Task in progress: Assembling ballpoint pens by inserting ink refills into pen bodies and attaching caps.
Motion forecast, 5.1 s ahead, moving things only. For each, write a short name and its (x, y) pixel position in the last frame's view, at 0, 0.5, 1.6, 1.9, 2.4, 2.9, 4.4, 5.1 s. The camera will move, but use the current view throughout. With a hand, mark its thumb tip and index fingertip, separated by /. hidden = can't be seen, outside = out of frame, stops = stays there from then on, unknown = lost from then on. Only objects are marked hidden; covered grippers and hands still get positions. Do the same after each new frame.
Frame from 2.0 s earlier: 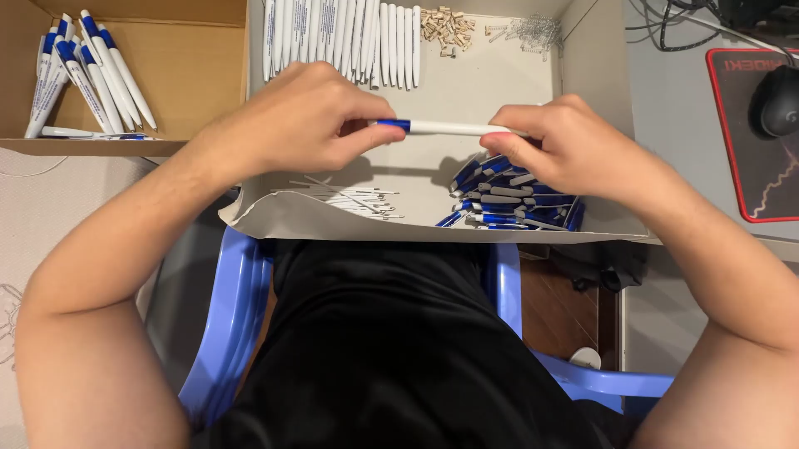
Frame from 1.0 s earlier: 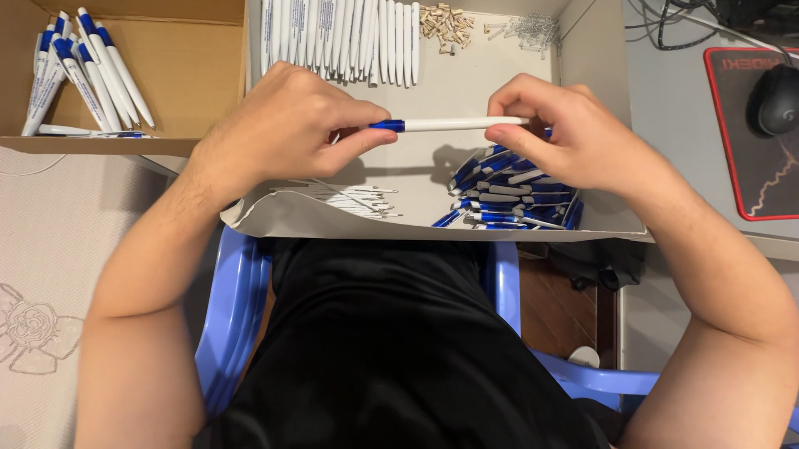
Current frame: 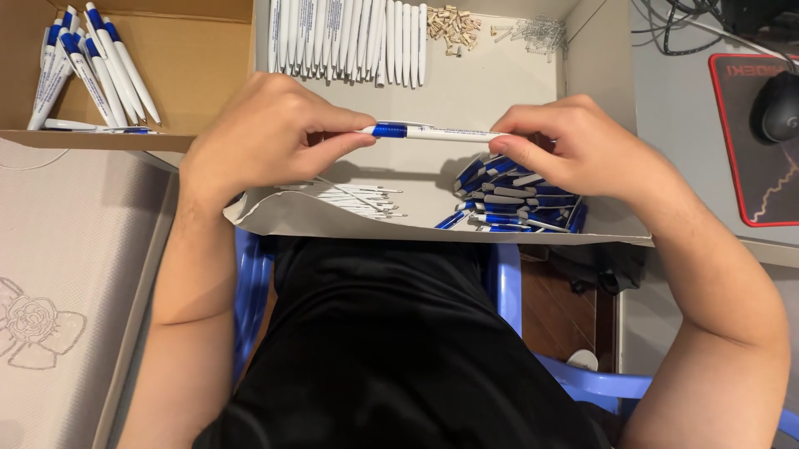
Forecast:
white pen barrel: (462, 135) (465, 132) (466, 137) (466, 132) (466, 133) (466, 135) (484, 113) (495, 87)
blue pen cap with white clip: (388, 130) (389, 131) (389, 135) (388, 132) (389, 133) (389, 134) (347, 104) (367, 69)
left hand: (365, 131)/(345, 153) (368, 133)/(339, 158) (367, 137)/(363, 154) (365, 136)/(365, 149) (366, 136)/(361, 153) (366, 137)/(359, 158) (330, 88)/(308, 127) (353, 87)/(313, 69)
right hand: (497, 145)/(497, 155) (503, 131)/(505, 154) (518, 116)/(536, 162) (498, 140)/(510, 134) (500, 139)/(493, 137) (503, 133)/(491, 138) (512, 119)/(509, 138) (522, 101)/(512, 111)

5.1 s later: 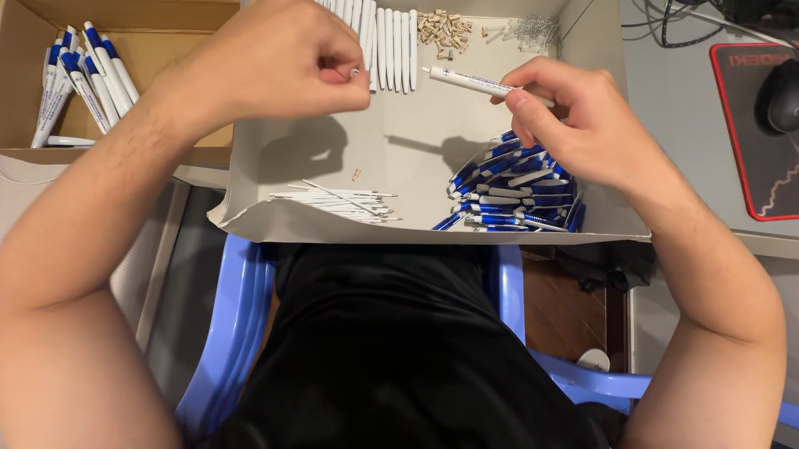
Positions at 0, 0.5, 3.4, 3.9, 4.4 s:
white pen barrel: (484, 86) (494, 71) (527, 69) stops
left hand: (340, 92)/(299, 76) (359, 137)/(336, 147) unknown
right hand: (512, 99)/(502, 110) (521, 85)/(508, 94) (538, 88)/(533, 94) stops

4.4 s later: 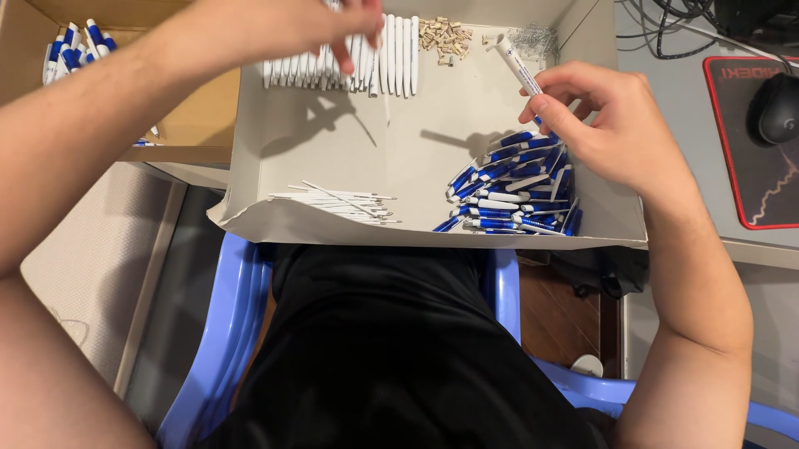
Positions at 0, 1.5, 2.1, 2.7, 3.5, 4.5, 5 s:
white pen barrel: (526, 77) (508, 95) (514, 94) (530, 75) (560, 68) (463, 47) hidden
thin white ink refill: (383, 82) (356, 189) (349, 179) (349, 179) (349, 179) (351, 183) (314, 178)
left hand: (382, 24)/(369, 51) (311, 196)/(312, 198) (424, 145)/(440, 106) (445, 109)/(451, 118) (494, 59)/(505, 59) (337, 176)/(335, 182) (282, 88)/(291, 103)
right hand: (539, 101)/(532, 103) (529, 112)/(520, 101) (537, 92)/(526, 89) (556, 63)/(545, 63) (591, 55)/(582, 55) (472, 52)/(470, 46) (414, 31)/(393, 30)

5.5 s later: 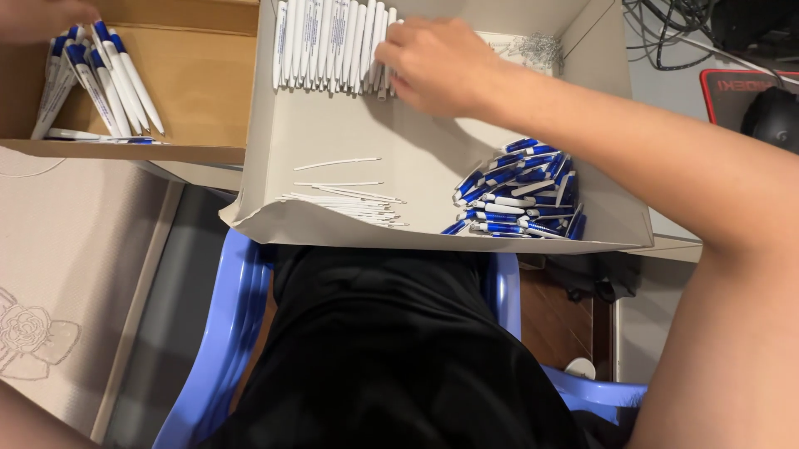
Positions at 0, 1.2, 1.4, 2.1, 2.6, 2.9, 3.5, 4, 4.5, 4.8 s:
white pen barrel: hidden hidden hidden (428, 75) (475, 123) (474, 122) (472, 125) (472, 125) (468, 137) (468, 138)
blue pen cap with white clip: hidden hidden hidden (364, 29) (406, 122) (413, 122) (422, 128) (416, 125) (414, 137) (414, 138)
right hand: (398, 74)/(392, 67) (417, 62)/(396, 61) (418, 66)/(395, 60) (443, 46)/(411, 30) (475, 135)/(463, 129) (482, 126)/(473, 137) (494, 125)/(497, 143) (491, 126)/(488, 148) (486, 138)/(489, 157) (484, 140)/(488, 157)

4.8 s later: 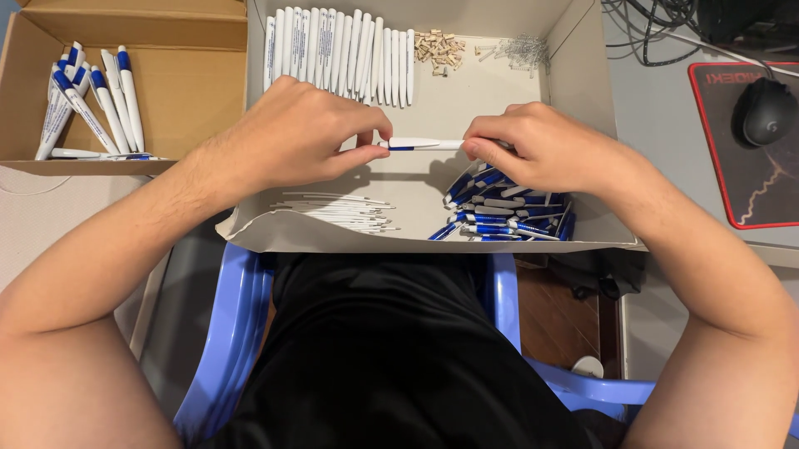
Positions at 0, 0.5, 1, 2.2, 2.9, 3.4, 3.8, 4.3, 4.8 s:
left hand: (379, 144)/(380, 140) (382, 152)/(382, 138) (380, 147)/(385, 138) (377, 150)/(365, 155) (379, 144)/(347, 159) stops
right hand: (470, 146)/(475, 162) (473, 143)/(481, 165) (467, 150)/(471, 161) (468, 157)/(464, 146) (469, 154)/(451, 151) (467, 160)/(458, 152) (467, 167)/(467, 151) (468, 159)/(461, 149) (469, 156)/(464, 151)

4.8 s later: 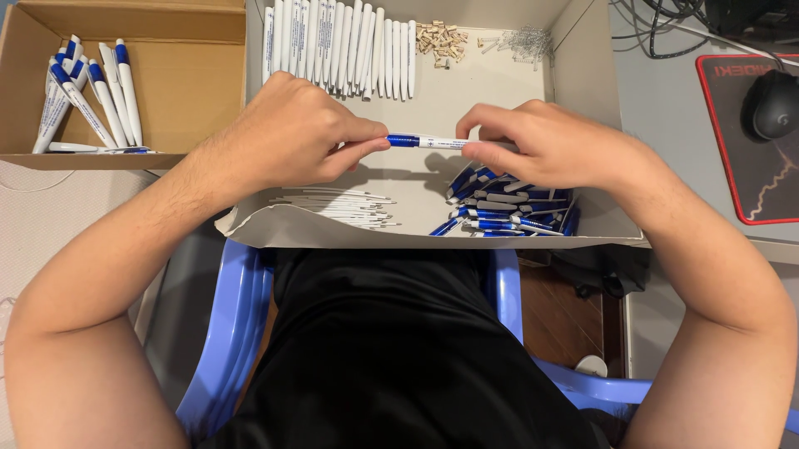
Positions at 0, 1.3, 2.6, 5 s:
white pen barrel: (464, 143) (453, 146) (472, 144) (527, 72)
blue pen cap with white clip: (403, 141) (405, 142) (407, 142) (447, 64)
left hand: (377, 137)/(344, 152) (380, 136)/(345, 152) (379, 134)/(348, 162) (435, 61)/(446, 57)
right hand: (470, 150)/(466, 145) (471, 148)/(468, 156) (470, 156)/(473, 138) (538, 90)/(521, 79)

